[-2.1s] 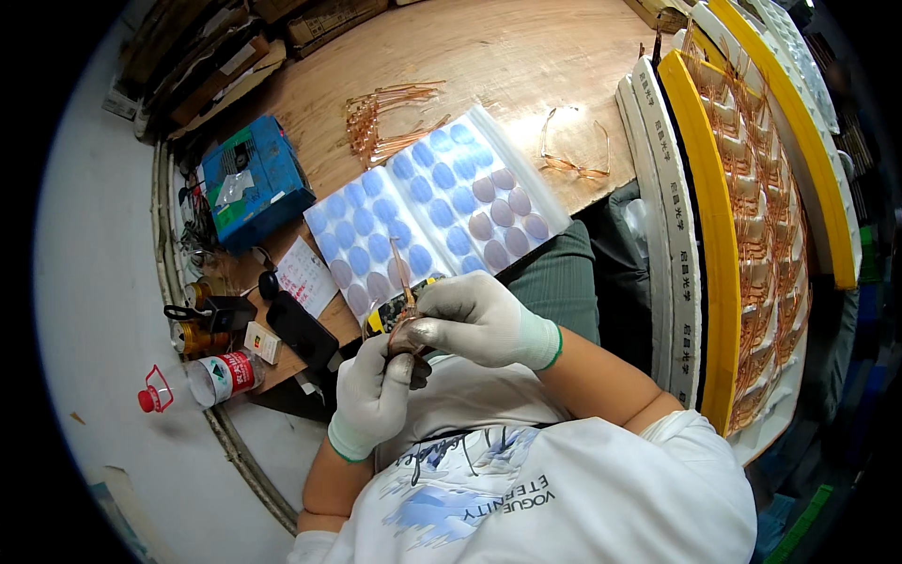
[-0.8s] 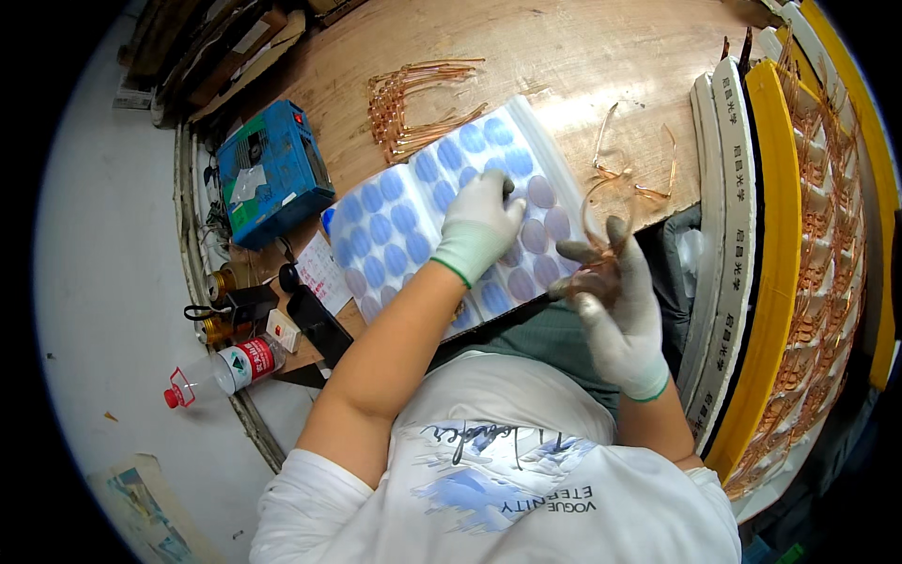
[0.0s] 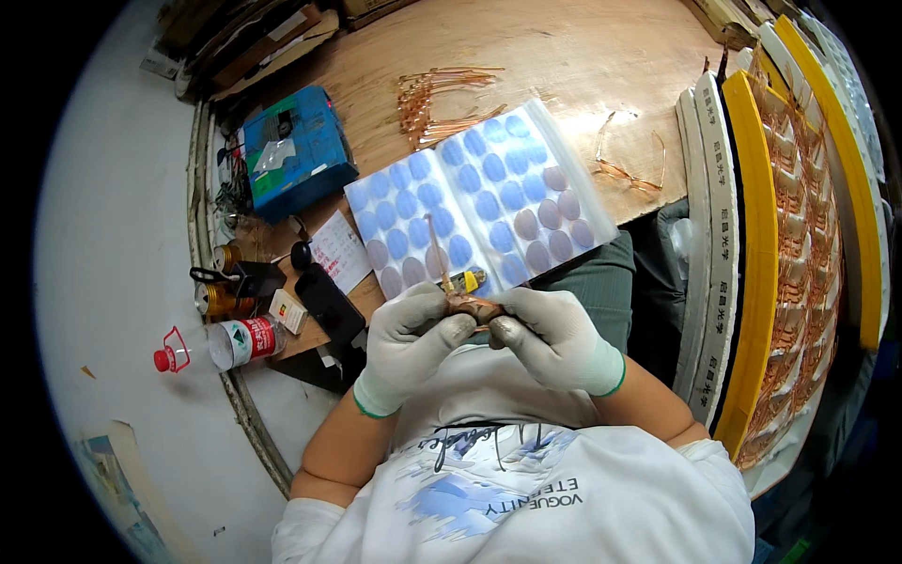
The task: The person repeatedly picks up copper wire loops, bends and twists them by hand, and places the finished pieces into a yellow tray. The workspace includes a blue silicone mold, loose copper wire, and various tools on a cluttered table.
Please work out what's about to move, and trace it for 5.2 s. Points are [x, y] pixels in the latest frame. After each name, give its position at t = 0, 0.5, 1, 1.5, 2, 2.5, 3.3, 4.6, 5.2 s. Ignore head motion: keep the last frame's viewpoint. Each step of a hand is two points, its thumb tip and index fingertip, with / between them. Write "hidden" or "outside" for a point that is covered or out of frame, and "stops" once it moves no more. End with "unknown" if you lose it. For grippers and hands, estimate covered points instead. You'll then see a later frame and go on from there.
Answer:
copper-colored eyeglass frame: [472, 307] [485, 315] [492, 283] [627, 178] stops
copper-colored eyeglass frame: hidden hidden hidden hidden [367, 92] [342, 291] [460, 327] [669, 177] [552, 235]
left hand: [464, 322]/[474, 304] [474, 328]/[481, 314] [492, 302]/[487, 283] [380, 108]/[368, 127] [390, 82]/[381, 94] [343, 308]/[345, 283] [450, 351]/[465, 339] [556, 182]/[534, 169] [530, 249]/[525, 230]
right hand: [495, 327]/[485, 313] [506, 337]/[494, 320] [514, 306]/[503, 286] [628, 194]/[623, 172] [506, 213]/[491, 191] [379, 273]/[379, 258] [470, 326]/[469, 326] [665, 207]/[672, 170] [557, 274]/[543, 248]

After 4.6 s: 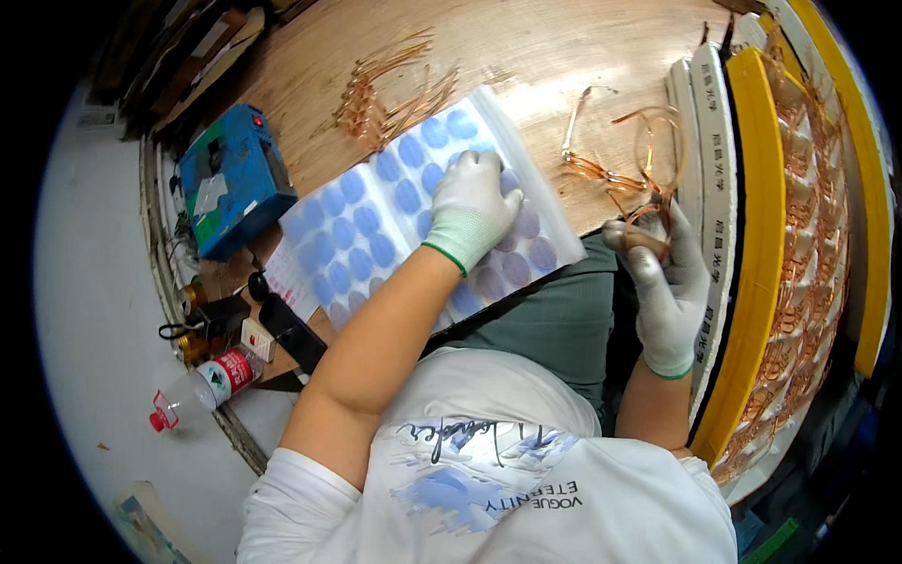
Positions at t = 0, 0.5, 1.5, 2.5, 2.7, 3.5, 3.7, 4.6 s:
copper-colored eyeglass frame: [651, 204] [483, 303] [459, 362] hidden hidden hidden hidden hidden
stack of copper-colored eyeglasses: [606, 178] [606, 178] [606, 178] [639, 464] [715, 514] [756, 440] [757, 439] hidden
left hand: [514, 186]/[489, 169] [454, 326]/[450, 298] [456, 375]/[437, 358] [550, 361]/[568, 322] [583, 396]/[604, 366] [608, 394]/[623, 366] [604, 389]/[621, 363] [478, 270]/[475, 237]
right hand: [640, 248]/[656, 193] [491, 345]/[475, 314] [477, 363]/[453, 338] [637, 444]/[647, 431] [716, 490]/[732, 502] [762, 448]/[762, 428] [756, 448]/[758, 423] [532, 382]/[578, 329]

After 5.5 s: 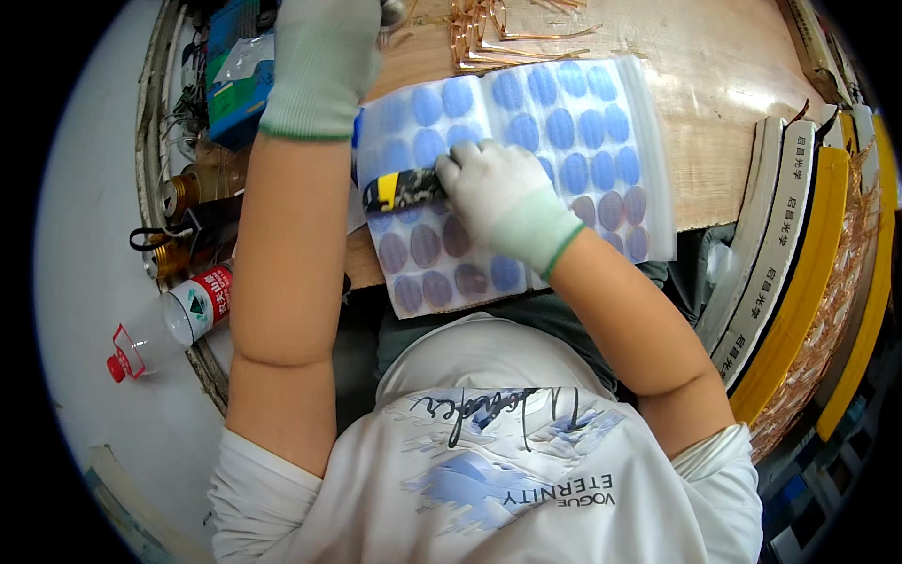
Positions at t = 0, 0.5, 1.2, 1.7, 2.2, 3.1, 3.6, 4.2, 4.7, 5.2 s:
copper-colored eyeglass frame: [386, 17] [449, 351] [504, 370] [502, 351] [664, 317] [533, 359] [545, 348] [607, 291] [685, 184] [697, 202]
copper-colored eyeglass frame: hidden hidden hidden hidden hidden hidden hidden hidden [449, 14] [397, 90]
yellow and black utility knife: [411, 188] [435, 181] stops
left hand: outside [436, 392]/[442, 363] [489, 401]/[497, 377] [499, 378]/[489, 372] [578, 193]/[550, 170] [518, 383]/[530, 353] [538, 379]/[539, 349] [600, 251]/[593, 220] [446, 2]/[441, 12] [420, 103]/[425, 77]
right hand: [467, 201]/[456, 175] [462, 226]/[474, 208] [525, 379]/[518, 353] [512, 375]/[508, 353] [681, 339]/[680, 327] [551, 387]/[531, 369] [562, 374]/[552, 360] [627, 310]/[626, 287] [676, 202]/[685, 180] [484, 282]/[479, 270]

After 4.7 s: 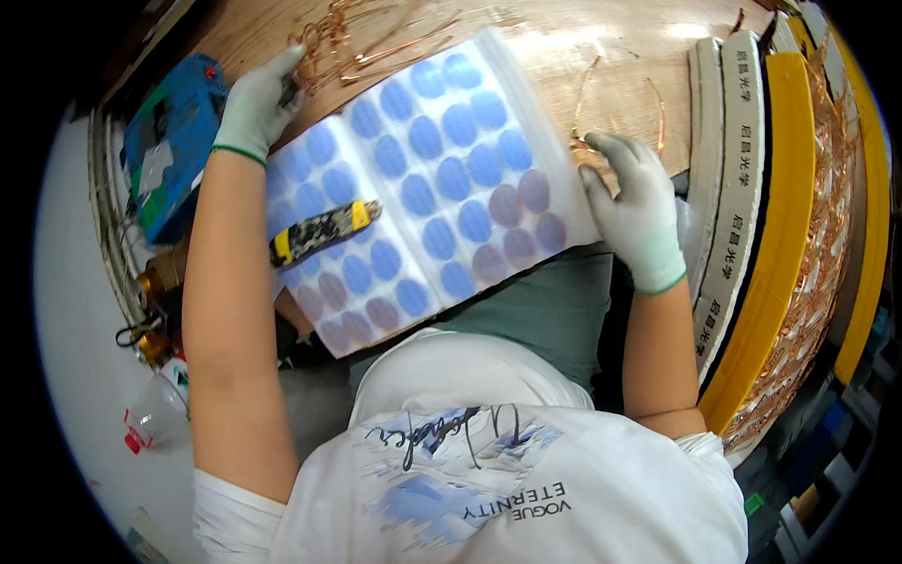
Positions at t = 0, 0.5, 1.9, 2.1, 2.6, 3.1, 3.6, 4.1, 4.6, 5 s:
copper-colored eyeglass frame: [599, 145] [617, 163] stops
copper-colored eyeglass frame: [306, 56] [204, 214] [397, 411] [483, 405] [583, 306] [433, 412] [452, 406] [480, 310] [605, 148] [617, 164]
copper-colored eyeglass frame: hidden hidden hidden hidden hidden hidden hidden hidden [312, 49] [235, 108]
left hand: [298, 48]/[298, 58] [220, 211]/[235, 171] [399, 408]/[387, 407] [443, 351]/[439, 337] [492, 292]/[477, 265] [413, 427]/[420, 388] [444, 419]/[440, 401] [452, 329]/[450, 296] [329, 65]/[310, 58] [245, 108]/[253, 89]
right hand: [589, 170]/[594, 141] [400, 310]/[394, 299] [420, 400]/[432, 375] [540, 407]/[544, 399] [566, 347]/[594, 252] [455, 416]/[438, 393] [478, 410]/[462, 394] [525, 307]/[505, 287] [618, 172]/[613, 140] [389, 291]/[372, 275]

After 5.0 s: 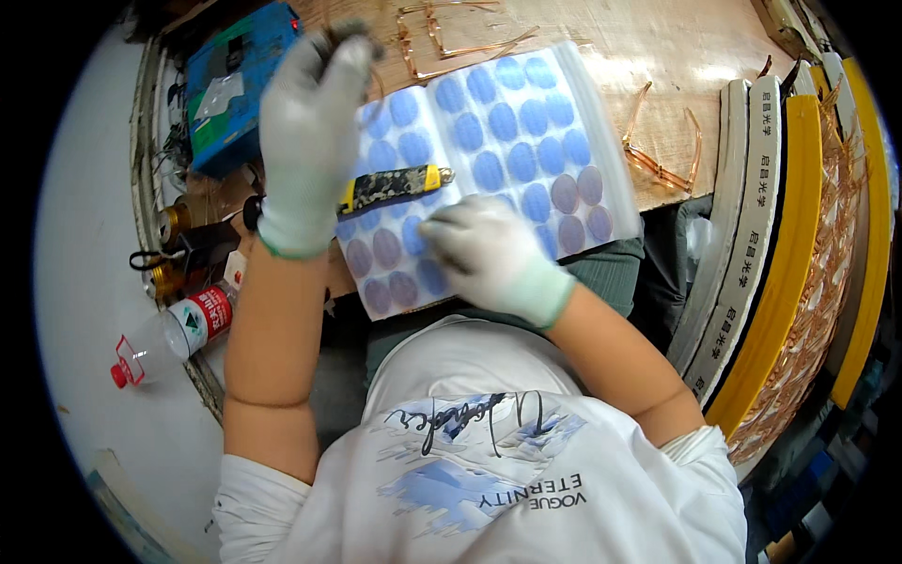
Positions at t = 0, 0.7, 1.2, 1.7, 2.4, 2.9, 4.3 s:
copper-colored eyeglass frame: [352, 45] [467, 350] [466, 370] [483, 349] [706, 218] [571, 291] [515, 309]
left hand: [369, 45]/[369, 36] [447, 374]/[450, 346] [442, 402]/[445, 373] [471, 379]/[461, 365] [554, 201]/[539, 168] [544, 287]/[536, 257] [505, 329]/[503, 313]
right hand: [447, 256]/[433, 238] [487, 364]/[493, 349] [468, 387]/[471, 363] [489, 364]/[475, 347] [684, 260]/[717, 196] [578, 322]/[571, 267] [545, 320]/[523, 290]

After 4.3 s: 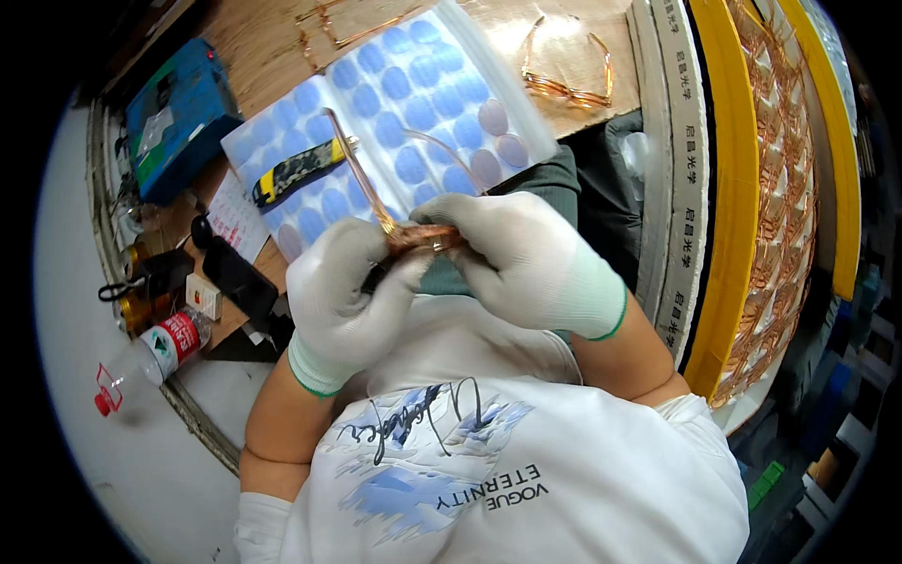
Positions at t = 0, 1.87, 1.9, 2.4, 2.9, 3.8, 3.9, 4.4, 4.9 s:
copper-colored eyeglass frame: [567, 93] [698, 438] [699, 437] [696, 419] [719, 444] hidden hidden hidden hidden
copper-colored eyeglass frame: [307, 45] [307, 45] [307, 45] [307, 45] [307, 45] [307, 45] [307, 45] [307, 64] [252, 58]
tinted oval lens: hidden hidden hidden hidden hidden hidden hidden [432, 252] [441, 190]
left hand: [412, 258]/[405, 239] [579, 309]/[586, 295] [578, 309]/[585, 296] [561, 301]/[568, 286] [542, 289]/[547, 277] [324, 367]/[322, 357] [313, 352]/[312, 341] [291, 26]/[274, 27] [243, 31]/[245, 28]
right hand: [460, 245]/[429, 219] [697, 440]/[699, 431] [697, 439]/[699, 431] [692, 431]/[688, 423] [738, 441]/[749, 425] [301, 251]/[303, 224] [302, 259]/[297, 239] [447, 264]/[451, 253] [451, 171]/[451, 165]

